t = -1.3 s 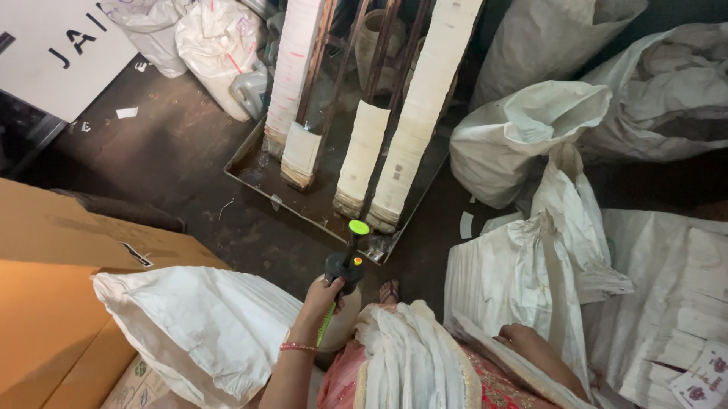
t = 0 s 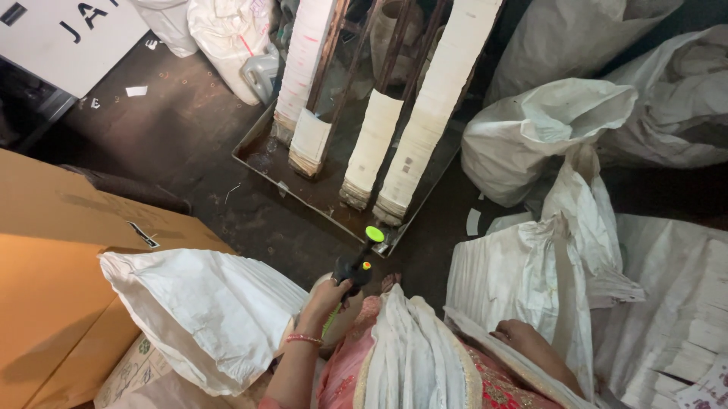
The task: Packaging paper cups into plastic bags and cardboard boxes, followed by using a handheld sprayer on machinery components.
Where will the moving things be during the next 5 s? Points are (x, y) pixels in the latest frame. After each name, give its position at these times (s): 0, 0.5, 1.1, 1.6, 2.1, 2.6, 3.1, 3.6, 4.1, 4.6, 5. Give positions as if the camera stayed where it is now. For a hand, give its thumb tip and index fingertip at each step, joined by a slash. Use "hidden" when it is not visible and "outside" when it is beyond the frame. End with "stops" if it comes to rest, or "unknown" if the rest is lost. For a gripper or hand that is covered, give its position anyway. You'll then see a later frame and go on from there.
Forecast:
handheld pump sprayer with green knob: (348, 283) (354, 279) (351, 281) (363, 240) (362, 239) (404, 104) (449, 13) (407, 144) (376, 212) (346, 257) (338, 265)
left hand: (350, 280)/(352, 290) (360, 280)/(357, 294) (354, 280)/(353, 292) (356, 246)/(357, 259) (357, 240)/(354, 253) (397, 115)/(394, 133) (439, 21)/(440, 40) (413, 150)/(410, 168) (378, 215)/(380, 230) (352, 259)/(355, 275) (344, 268)/(347, 285)
right hand: (494, 334)/(499, 341) (496, 334)/(501, 339) (498, 333)/(502, 339) (504, 323)/(499, 332) (498, 287)/(504, 295) (494, 228)/(499, 230) (505, 192)/(512, 196) (513, 154)/(513, 155) (478, 153)/(484, 153) (441, 191)/(447, 190) (427, 201)/(431, 200)

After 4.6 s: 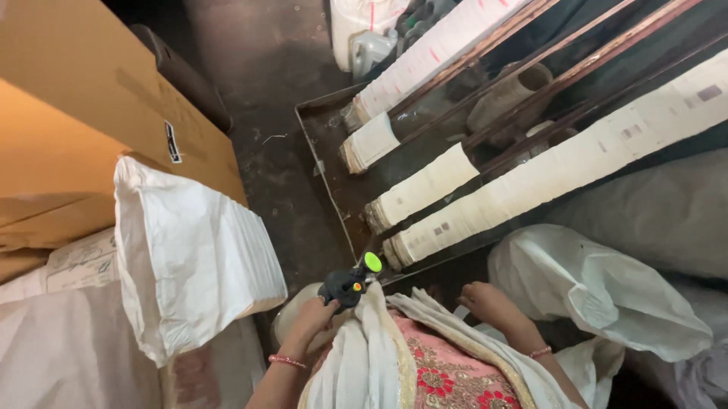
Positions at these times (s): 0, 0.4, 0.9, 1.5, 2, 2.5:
handheld pump sprayer with green knob: (334, 293) (323, 297) (370, 267) (400, 222) (374, 208) (354, 197)
left hand: (338, 301)/(332, 316) (326, 305)/(319, 320) (368, 282)/(357, 289) (409, 248)/(398, 246) unknown
right hand: (459, 301)/(465, 301) (440, 303)/(445, 302) (453, 278)/(457, 280) (416, 211)/(406, 204) unknown

